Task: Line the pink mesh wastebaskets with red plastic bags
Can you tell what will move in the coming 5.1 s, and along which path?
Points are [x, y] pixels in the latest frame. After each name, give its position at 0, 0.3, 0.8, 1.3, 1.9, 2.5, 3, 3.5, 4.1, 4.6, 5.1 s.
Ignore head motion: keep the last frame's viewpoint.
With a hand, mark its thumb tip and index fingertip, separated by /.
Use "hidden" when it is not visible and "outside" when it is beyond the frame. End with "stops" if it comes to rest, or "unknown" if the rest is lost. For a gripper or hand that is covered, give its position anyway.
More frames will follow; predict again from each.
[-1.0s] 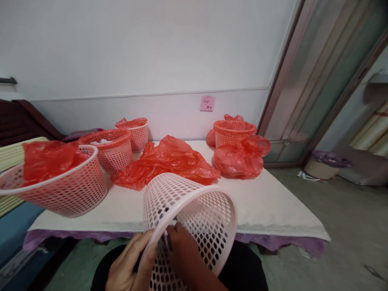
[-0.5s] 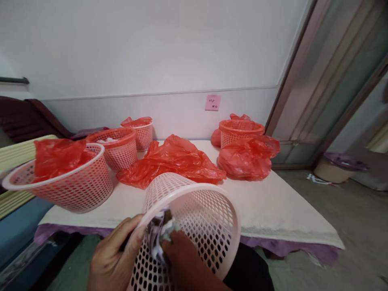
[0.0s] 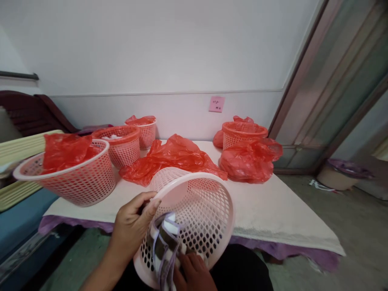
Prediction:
pink mesh wastebasket: [184, 220] [194, 211] [192, 219] [184, 218] [184, 218] [191, 221] [192, 219] [181, 215] [192, 205] [189, 222] [194, 220]
brown and white striped cloth: [165, 249] [177, 232] [174, 221] [171, 232] [166, 247] [162, 239] [161, 243] [160, 247] [171, 224] [177, 213] [177, 221]
left hand: [157, 199]/[158, 196] [161, 229]/[160, 216] [154, 231]/[155, 221] [152, 235]/[153, 225] [159, 194]/[160, 191] [151, 219]/[153, 207] [171, 228]/[174, 218] [149, 197]/[149, 190] [156, 223]/[155, 208] [155, 219]/[159, 207] [167, 219]/[174, 208]
right hand: [175, 268]/[169, 261] [164, 265]/[162, 239] [178, 239]/[170, 230] unknown

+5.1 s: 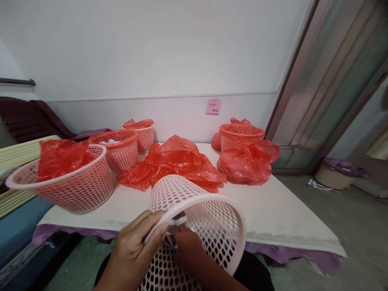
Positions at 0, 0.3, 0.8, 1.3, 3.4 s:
pink mesh wastebasket: [193, 226] [184, 229] [184, 227] [190, 211] [181, 225]
brown and white striped cloth: [176, 226] [161, 255] [191, 255] [174, 239] [200, 221]
left hand: [165, 226]/[172, 215] [156, 210]/[160, 201] [160, 202]/[166, 193] [158, 224]/[156, 211] [165, 233]/[172, 217]
right hand: [176, 239]/[170, 235] outside/[164, 281] [191, 271]/[187, 268] [173, 273]/[166, 252] [201, 203]/[192, 207]

